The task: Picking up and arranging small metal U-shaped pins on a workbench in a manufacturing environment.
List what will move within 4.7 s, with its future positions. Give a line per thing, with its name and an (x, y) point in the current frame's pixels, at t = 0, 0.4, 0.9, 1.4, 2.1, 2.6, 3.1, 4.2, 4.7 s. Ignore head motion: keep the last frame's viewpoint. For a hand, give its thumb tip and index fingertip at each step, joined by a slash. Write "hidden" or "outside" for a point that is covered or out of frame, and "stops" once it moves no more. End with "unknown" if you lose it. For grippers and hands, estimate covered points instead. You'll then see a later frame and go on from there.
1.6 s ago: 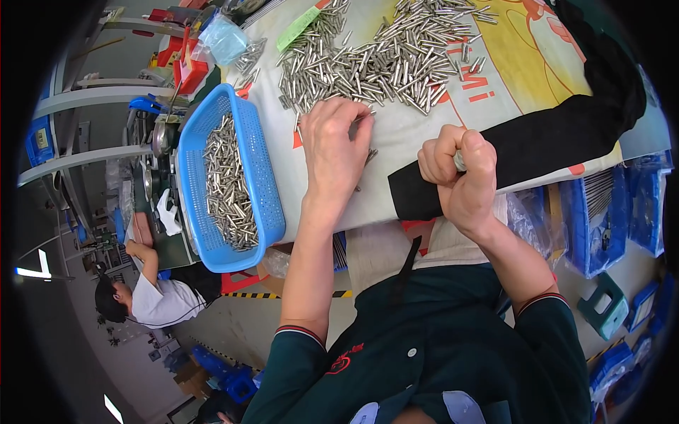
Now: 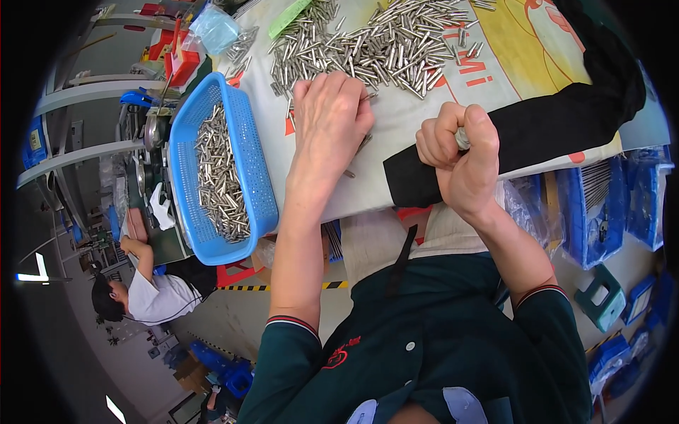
small blade tool with taped handle: hidden (460, 138) (465, 140) (457, 149) (444, 163) (447, 156) (448, 156) (456, 145) (457, 143)
small bunch of metal pins: (367, 96) (407, 167) (408, 166) (408, 167) hidden hidden hidden hidden hidden
left hand: (357, 105)/(357, 100) (397, 174)/(395, 164) (399, 173)/(399, 168) (399, 174)/(397, 169) (401, 177)/(398, 176) (345, 105)/(341, 106) (353, 100)/(358, 91) (346, 105)/(342, 100) (353, 111)/(352, 102)

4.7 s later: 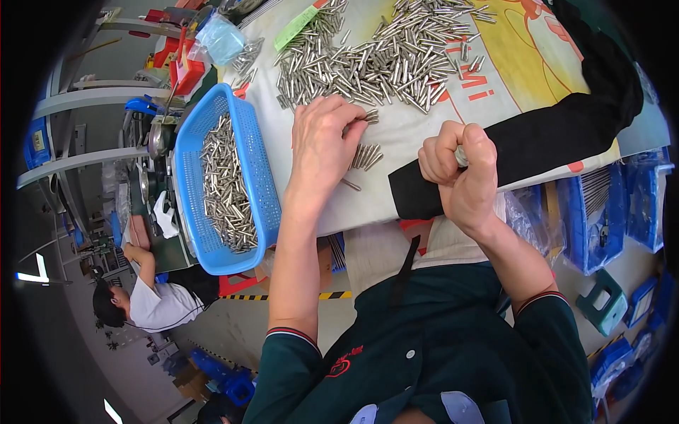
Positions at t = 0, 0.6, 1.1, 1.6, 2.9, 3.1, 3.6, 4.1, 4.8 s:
small blade tool with taped handle: (459, 158) (459, 157) (460, 157) (460, 157) (463, 161) (463, 162) (444, 181) (471, 155) (470, 150)
small bunch of metal pins: (368, 118) (368, 109) (380, 124) (413, 183) (413, 180) (414, 180) (409, 181) (413, 180) (372, 154)
left hand: (358, 125)/(357, 116) (356, 115)/(358, 110) (365, 131)/(366, 126) (401, 196)/(400, 181) (405, 189)/(406, 186) (405, 189)/(405, 185) (404, 191)/(407, 187) (405, 190)/(405, 185) (369, 165)/(362, 166)

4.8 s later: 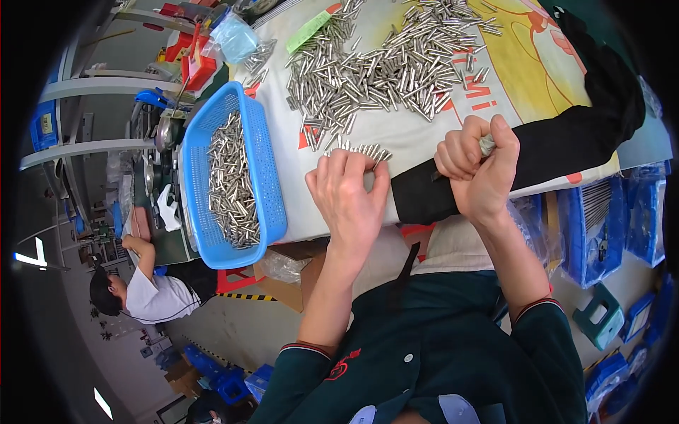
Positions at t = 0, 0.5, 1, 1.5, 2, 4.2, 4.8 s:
small bunch of metal pins: hidden hidden (378, 115) (380, 120) (381, 120) (418, 182) (419, 182)
left hand: (373, 167)/(367, 168) (371, 109)/(365, 110) (365, 126)/(365, 116) (374, 125)/(376, 119) (375, 125)/(378, 118) (407, 189)/(408, 184) (404, 187)/(408, 182)

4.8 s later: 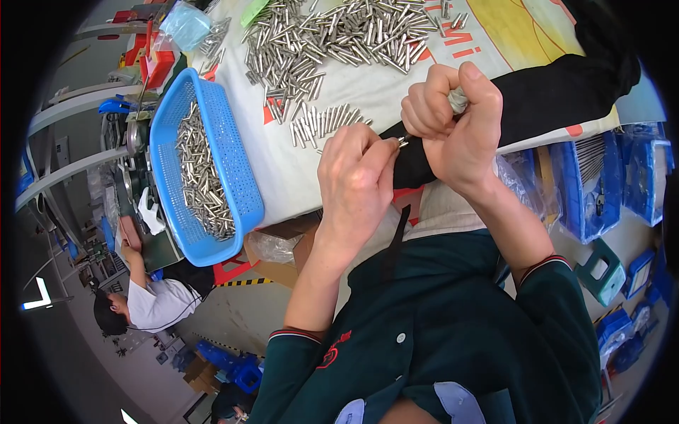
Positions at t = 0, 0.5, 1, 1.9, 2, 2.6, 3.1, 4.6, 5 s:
small blade tool with taped handle: (446, 111) (447, 111) (438, 118) (491, 7) stops
small bunch of metal pins: hidden hidden hidden hidden hidden (354, 120) (342, 108) (392, 85) (363, 66)
left hand: (385, 151)/(388, 144) (382, 152)/(387, 144) (387, 150)/(391, 141) (331, 161)/(326, 164) (327, 164)/(322, 166) (326, 162)/(327, 149) (317, 165)/(315, 163) (337, 158)/(337, 150) (334, 156)/(332, 149)
right hand: (465, 57)/(449, 118) (468, 58)/(452, 118) (438, 82)/(426, 134) (411, 96)/(395, 86) (404, 103)/(381, 95) (371, 113)/(362, 108) (365, 116)/(367, 112) (399, 80)/(405, 74) (389, 94)/(389, 91)

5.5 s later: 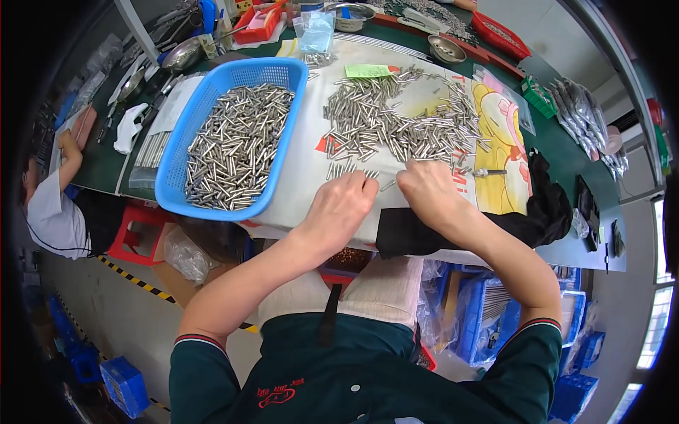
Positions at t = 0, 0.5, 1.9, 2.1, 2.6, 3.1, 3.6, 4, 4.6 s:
small bunch of metal pins: (396, 136) (386, 109) (396, 117) (395, 118) (397, 117) (388, 132) (391, 137) (389, 137) (383, 136)
left hand: (357, 197)/(361, 190) (377, 112)/(378, 105) (380, 120)/(387, 112) (381, 120)/(387, 112) (382, 121)/(386, 112) (381, 127)/(384, 125) (383, 132)/(388, 134) (378, 128)/(389, 135) (374, 128)/(386, 135)
right hand: (406, 182)/(406, 183) (389, 113)/(389, 104) (389, 122)/(396, 116) (390, 123)/(397, 117) (391, 121)/(396, 117) (388, 127)/(392, 131) (391, 127)/(393, 136) stops

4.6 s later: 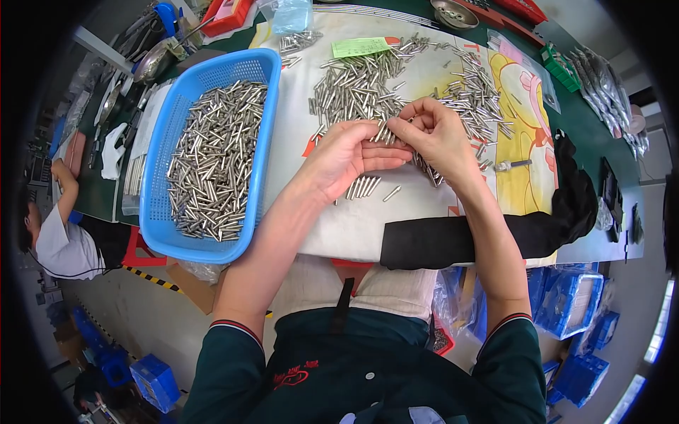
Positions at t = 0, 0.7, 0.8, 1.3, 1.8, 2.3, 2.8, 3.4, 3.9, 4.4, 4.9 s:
small bunch of metal pins: (384, 132) (382, 134) (377, 152) hidden hidden hidden hidden hidden hidden hidden hidden
small bunch of metal pins: hidden hidden hidden (341, 182) (347, 185) (346, 183) (356, 182) (363, 176) (365, 177) (366, 163) (374, 114)
left hand: (371, 125)/(387, 132) (366, 124)/(385, 132) (358, 140)/(378, 146) (177, 141)/(176, 117) (315, 219)/(321, 206) (311, 190)/(329, 170) (326, 193)/(342, 176) (335, 187)/(340, 178) (341, 186)/(348, 175) (363, 167)/(370, 169) (365, 127)/(375, 124)
right hand: (390, 123)/(401, 130) (412, 96)/(408, 117) (411, 96)/(407, 117) (395, 181)/(387, 171) (382, 187)/(368, 179) (382, 185)/(377, 179) (391, 180)/(390, 178) (391, 179)/(391, 179) (390, 181)/(390, 181) (378, 178)/(372, 164) (385, 126)/(380, 111)

